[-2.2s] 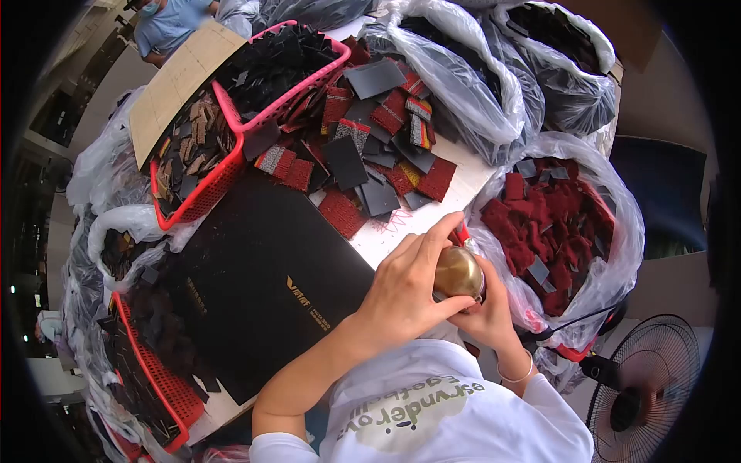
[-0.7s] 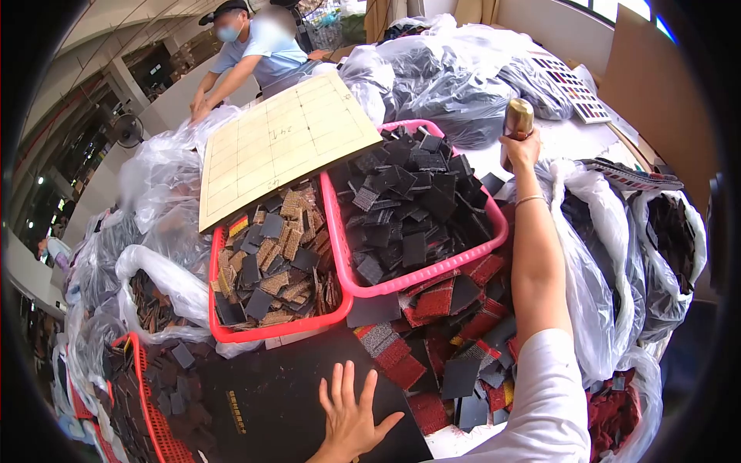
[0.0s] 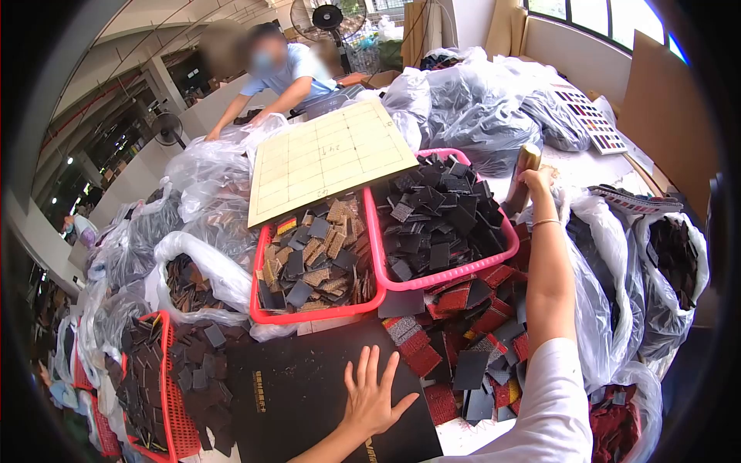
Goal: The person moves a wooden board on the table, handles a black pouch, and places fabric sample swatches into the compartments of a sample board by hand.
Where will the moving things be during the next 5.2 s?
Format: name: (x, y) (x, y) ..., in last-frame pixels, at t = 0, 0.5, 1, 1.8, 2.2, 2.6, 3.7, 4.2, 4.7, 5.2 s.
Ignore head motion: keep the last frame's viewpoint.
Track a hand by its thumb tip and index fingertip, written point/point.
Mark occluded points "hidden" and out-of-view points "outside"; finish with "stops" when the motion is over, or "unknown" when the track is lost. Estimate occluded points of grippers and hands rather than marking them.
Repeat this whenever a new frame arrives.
wooden board with drawn grid: (324, 154) (324, 154) (324, 154) (324, 154) (324, 154) (319, 156) (289, 144) (287, 167) (287, 168) (269, 175)
left hand: (415, 397)/(395, 354) (409, 400)/(390, 365) outside outside (376, 424)/(378, 421) (392, 390)/(388, 394) (388, 382)/(388, 383) (390, 382)/(390, 383) (390, 381)/(391, 382) (386, 386)/(385, 384)
right hand: (522, 179)/(546, 174) (551, 454)/(542, 435) outside outside (347, 382)/(349, 372) (320, 206)/(313, 194) (314, 136)/(306, 129) (318, 184)/(307, 175) (318, 196)/(309, 192) (258, 139)/(266, 135)

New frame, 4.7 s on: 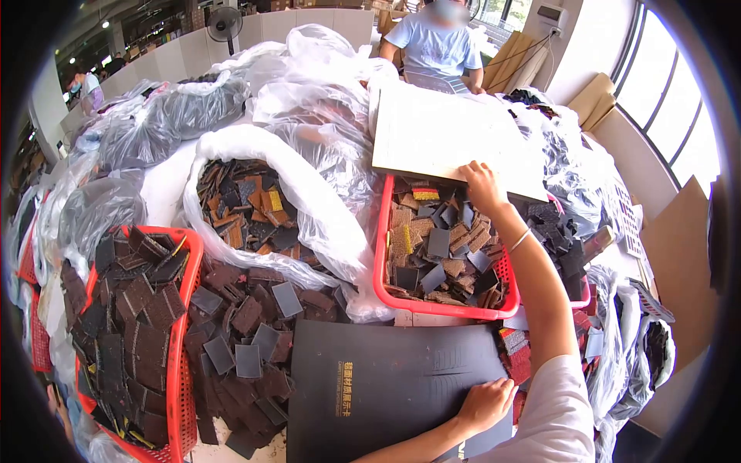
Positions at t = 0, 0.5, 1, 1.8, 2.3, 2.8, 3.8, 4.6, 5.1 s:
wooden board with drawn grid: (457, 137) (456, 135) (465, 140) (459, 147) (465, 172) (475, 161) (475, 141) (465, 148) (458, 148)
right hand: (473, 182)/(465, 174) (475, 95)/(474, 95) (499, 185)/(489, 194) (485, 194)/(483, 205) (497, 237)/(494, 245) (521, 213)/(515, 227) (523, 173)/(516, 180) (506, 189)/(496, 194) (495, 198)/(484, 200)

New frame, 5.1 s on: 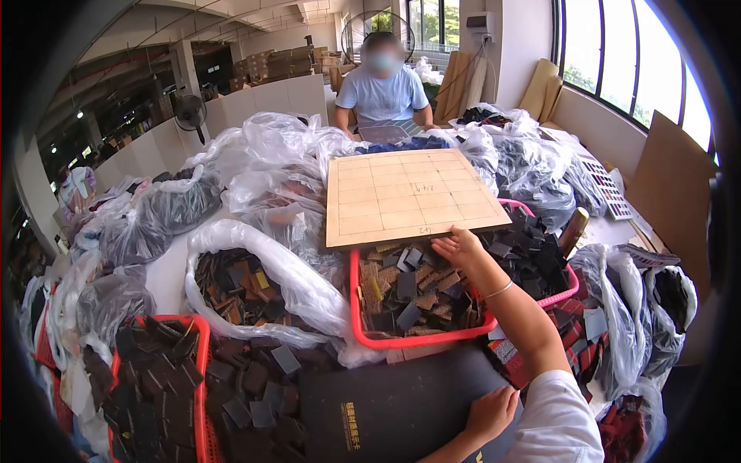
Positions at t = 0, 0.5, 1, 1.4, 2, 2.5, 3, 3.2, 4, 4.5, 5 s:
left hand: (517, 394)/(513, 396) (518, 393)/(511, 396) (518, 391)/(514, 393) (431, 301)/(430, 296) (334, 227)/(329, 241) (336, 216)/(329, 225) (408, 376)/(404, 355) (425, 447)/(415, 431) outside/(424, 459) outside/(423, 456) outside/(422, 451)
right hand: (452, 227)/(445, 232) (449, 231)/(439, 233) (483, 213)/(494, 199) (494, 205)/(502, 213) (496, 196)/(499, 208) (495, 197)/(499, 205) (469, 355)/(461, 343) (480, 438)/(471, 428) (490, 265)/(472, 236) (473, 169)/(471, 140) (440, 338)/(423, 315)

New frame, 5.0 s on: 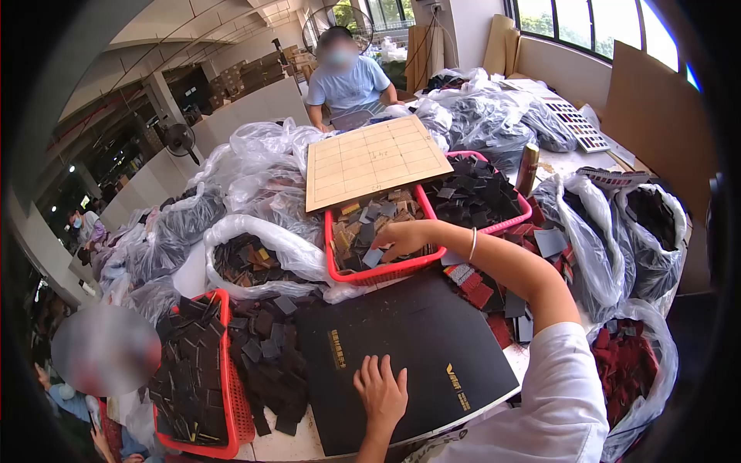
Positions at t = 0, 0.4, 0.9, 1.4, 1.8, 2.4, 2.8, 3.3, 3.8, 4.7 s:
left hand: (403, 371)/(387, 358) (404, 370)/(386, 355) (364, 377)/(361, 367) (375, 378)/(376, 374) (355, 375)/(356, 367) (421, 366)/(407, 350) (413, 85)/(398, 63) (416, 398)/(407, 389) (333, 430)/(322, 425) (332, 433)/(323, 427)
right hand: (385, 261)/(374, 249) (386, 255)/(370, 235) (442, 437)/(412, 434) (383, 214)/(377, 196) (416, 398)/(392, 391) (412, 437)/(403, 426) (414, 436)/(403, 424) (413, 434)/(406, 426) (409, 435)/(398, 431) (406, 437)/(397, 431)

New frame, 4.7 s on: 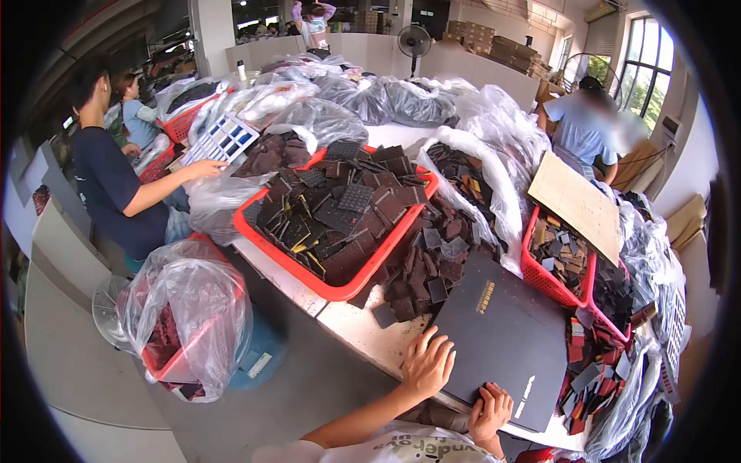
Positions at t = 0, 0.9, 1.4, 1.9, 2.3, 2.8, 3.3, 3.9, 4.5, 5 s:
left hand: (453, 353)/(451, 343) (567, 320)/(566, 318) (563, 317)/(561, 311) stops
right hand: (481, 401)/(483, 391) (560, 320)/(555, 325) (490, 351)/(492, 350) (555, 315)/(553, 314) (551, 316)/(550, 317) stops

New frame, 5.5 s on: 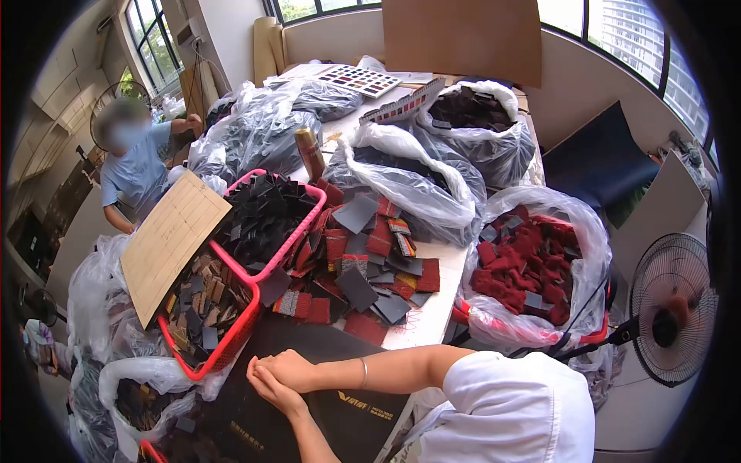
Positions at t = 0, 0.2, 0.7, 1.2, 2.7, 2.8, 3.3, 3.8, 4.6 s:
left hand: (254, 369)/(254, 357) (254, 369)/(256, 356) (256, 369)/(255, 360) (252, 374)/(255, 364) outside outside outside stops
right hand: (262, 378)/(263, 372) (263, 377)/(262, 371) (261, 377)/(259, 370) (260, 373)/(264, 368) (359, 418)/(355, 414) (359, 418)/(354, 414) (360, 420)/(355, 415) (363, 422)/(361, 417) (365, 428)/(358, 420)

